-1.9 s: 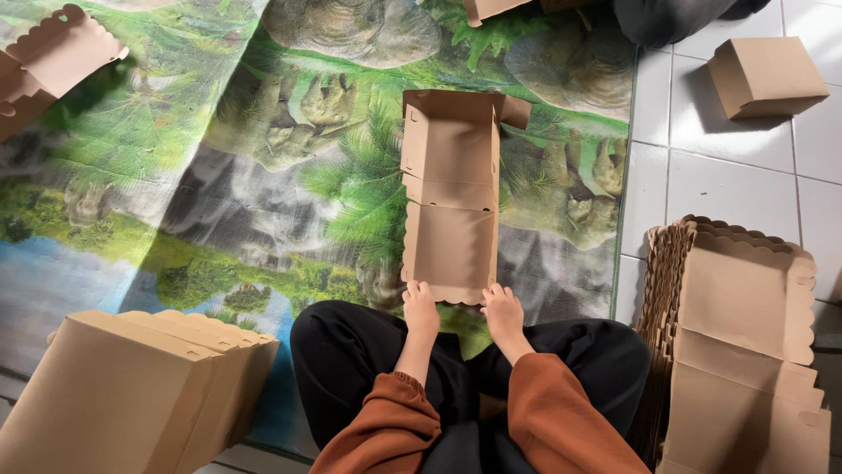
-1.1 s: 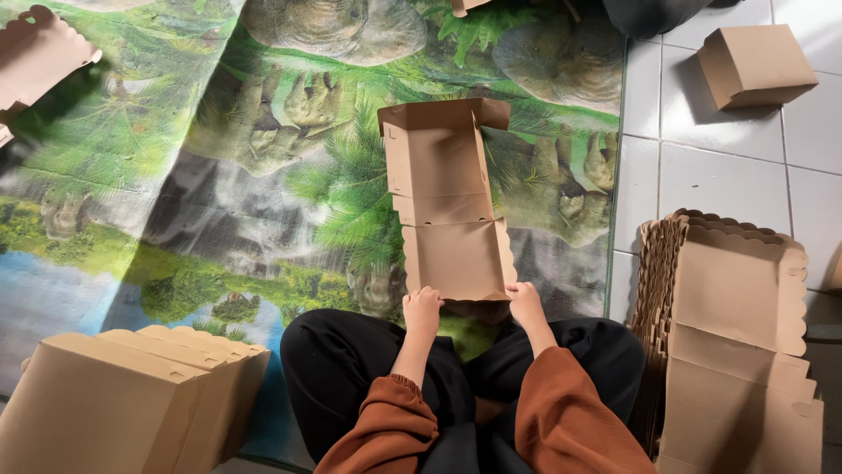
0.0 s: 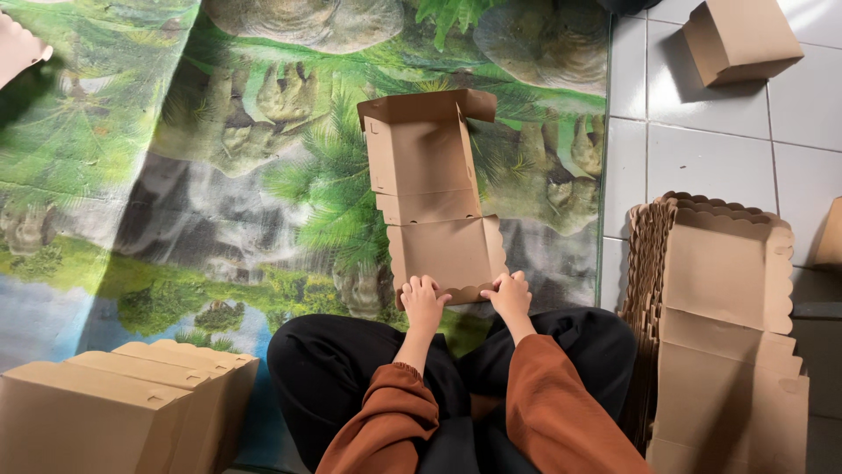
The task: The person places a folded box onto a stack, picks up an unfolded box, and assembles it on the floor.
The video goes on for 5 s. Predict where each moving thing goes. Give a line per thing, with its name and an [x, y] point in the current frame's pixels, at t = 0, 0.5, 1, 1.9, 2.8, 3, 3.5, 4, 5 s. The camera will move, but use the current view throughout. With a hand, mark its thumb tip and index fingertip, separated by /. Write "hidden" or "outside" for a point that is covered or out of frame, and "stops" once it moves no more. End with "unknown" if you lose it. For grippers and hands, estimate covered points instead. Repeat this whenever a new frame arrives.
brown cardboard box with scalloped lid: [433, 207] [433, 207] [433, 207] [432, 206] [432, 207] [418, 208] [410, 215] [405, 253] [408, 254]
left hand: [450, 298]/[433, 291] [475, 322]/[484, 296] [482, 325]/[468, 294] [452, 320]/[439, 293] [410, 321]/[420, 315] [435, 312]/[437, 312] [471, 316]/[469, 307] [430, 310]/[439, 305] [447, 313]/[451, 284]
right hand: [482, 294]/[495, 288] [486, 293]/[496, 291] [484, 294]/[496, 291] [493, 291]/[502, 285] [483, 290]/[495, 293] [488, 285]/[500, 280] [480, 304]/[501, 278] [512, 291]/[518, 259] [466, 295]/[468, 282]

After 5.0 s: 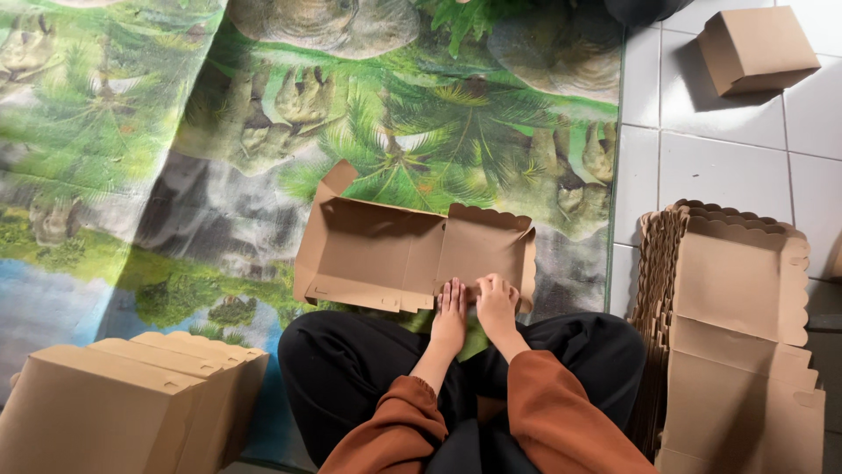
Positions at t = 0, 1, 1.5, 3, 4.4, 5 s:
brown cardboard box with scalloped lid: [421, 255] [423, 254] [425, 254] [460, 246] stops
left hand: [458, 315]/[462, 286] [457, 315]/[465, 284] [459, 316]/[453, 302] [430, 295]/[438, 283] [448, 304]/[456, 290] [449, 307]/[457, 291]
right hand: [478, 298]/[479, 284] [514, 320]/[507, 303] [514, 321]/[508, 302] [517, 301]/[506, 273] [474, 315]/[458, 283] [473, 313]/[458, 282]

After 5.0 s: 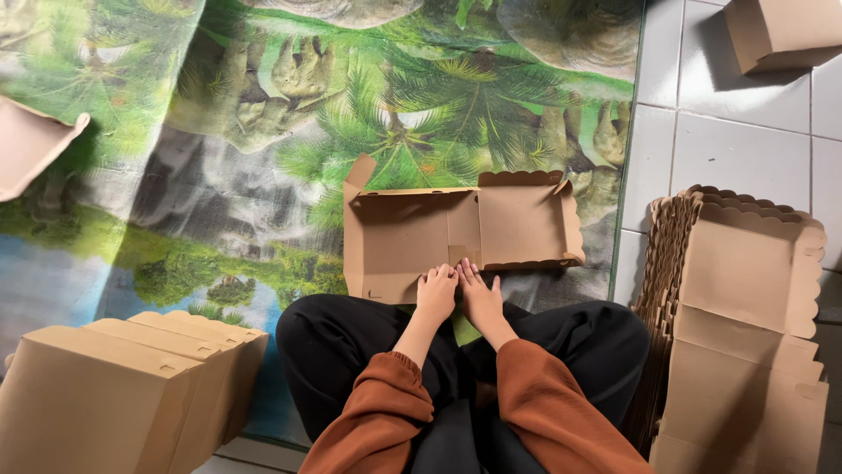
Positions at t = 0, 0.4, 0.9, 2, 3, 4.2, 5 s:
brown cardboard box with scalloped lid: [462, 230] [461, 229] [464, 224] [504, 208] stops
left hand: [448, 291]/[456, 275] [446, 292]/[456, 272] [449, 290]/[457, 268] [410, 271]/[408, 261] [425, 286]/[431, 255] stops
right hand: [472, 298]/[457, 267] [481, 298]/[460, 261] [484, 293]/[466, 257] [454, 319]/[438, 303] [463, 286]/[434, 253] [489, 282]/[484, 245] [457, 283]/[435, 252]

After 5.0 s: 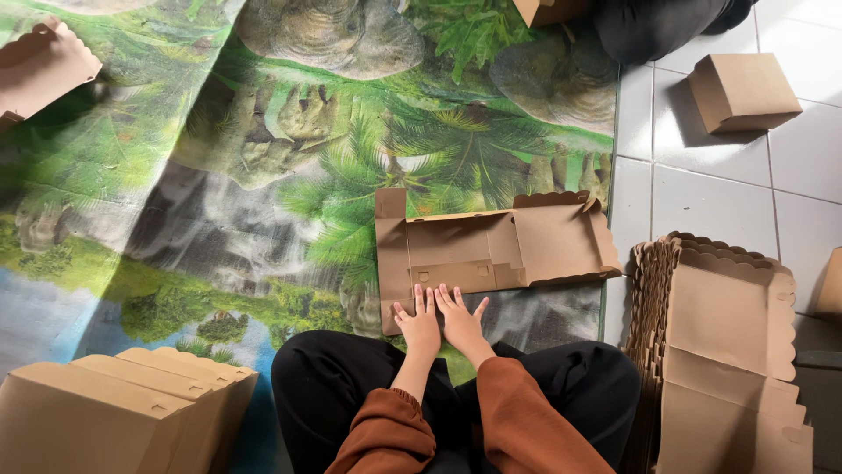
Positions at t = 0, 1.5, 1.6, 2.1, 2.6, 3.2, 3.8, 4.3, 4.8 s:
brown cardboard box with scalloped lid: [500, 246] [465, 221] [470, 227] [472, 226] [470, 218] stops
left hand: [424, 324]/[430, 291] [448, 335]/[456, 322] [450, 346]/[457, 326] [451, 345]/[456, 317] [452, 353]/[466, 321] [452, 339]/[472, 309] [426, 350]/[422, 321] [425, 350]/[424, 334] [429, 355]/[422, 327]
right hand: [456, 320]/[435, 290] [490, 319]/[516, 304] [493, 332]/[516, 316] [471, 342]/[469, 330] [494, 357]/[483, 325] [485, 356]/[483, 329] [488, 362]/[482, 329] [433, 330]/[425, 313] [428, 326]/[408, 305]

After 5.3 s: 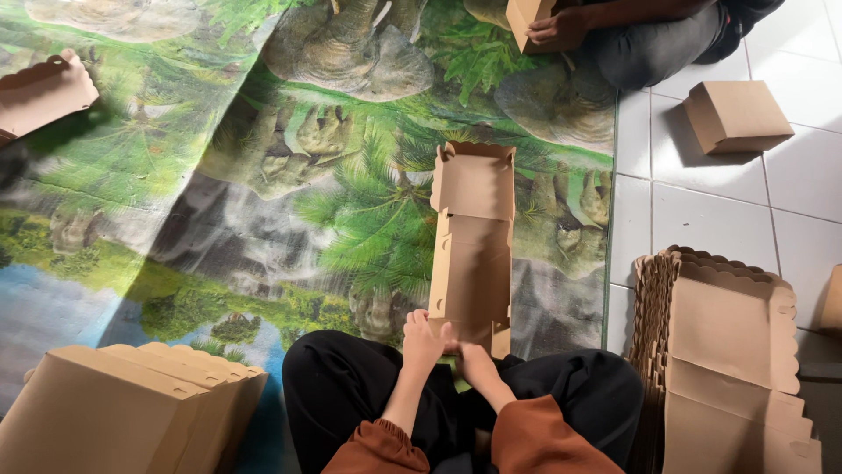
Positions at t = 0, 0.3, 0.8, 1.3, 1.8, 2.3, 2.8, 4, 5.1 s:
brown cardboard box with scalloped lid: [474, 237] [476, 237] [481, 234] [478, 238] [479, 237] [474, 240] [474, 242] [474, 242] [462, 252]
left hand: [450, 327]/[427, 318] [452, 319]/[436, 313] [436, 312]/[437, 312] [453, 320]/[448, 326] [456, 323]/[447, 331] [459, 332]/[446, 338] [460, 333]/[450, 337] [461, 330]/[456, 329] [424, 340]/[419, 319]
right hand: [452, 357]/[444, 351] [438, 354]/[450, 355] [465, 333]/[468, 336] [461, 333]/[464, 319] [467, 329]/[463, 321] [469, 327]/[465, 323] [462, 331]/[460, 323] [465, 334]/[460, 328] [513, 328]/[520, 316]

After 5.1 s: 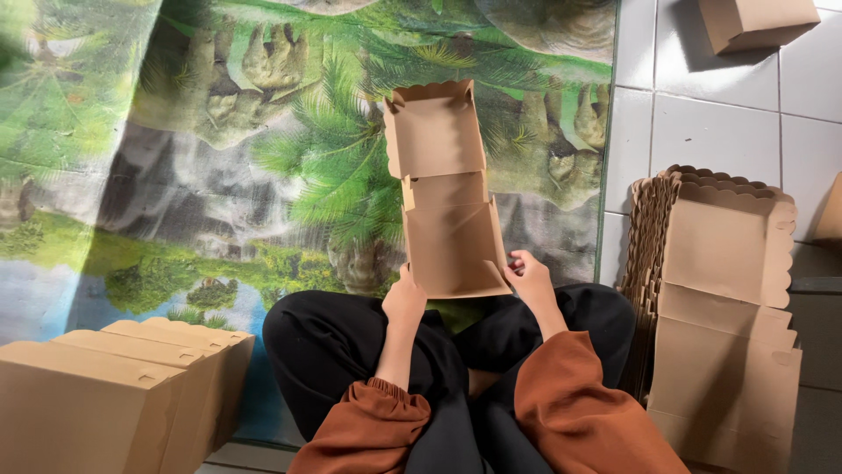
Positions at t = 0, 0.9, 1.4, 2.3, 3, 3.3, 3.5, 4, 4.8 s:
left hand: [411, 288]/[405, 268] [484, 272]/[476, 284] [478, 270]/[474, 279] [482, 277]/[481, 270] [483, 277]/[485, 271] [481, 276]/[484, 272] [484, 277]/[485, 271] [475, 273]/[477, 271] [410, 279]/[387, 279]
right hand: [504, 269]/[511, 256] [496, 266]/[502, 258] [487, 273]/[498, 262] [489, 274]/[500, 262] [489, 274]/[494, 262] [492, 274]/[495, 265] [487, 274]/[489, 267] [485, 268]/[495, 276] [490, 280]/[498, 290]

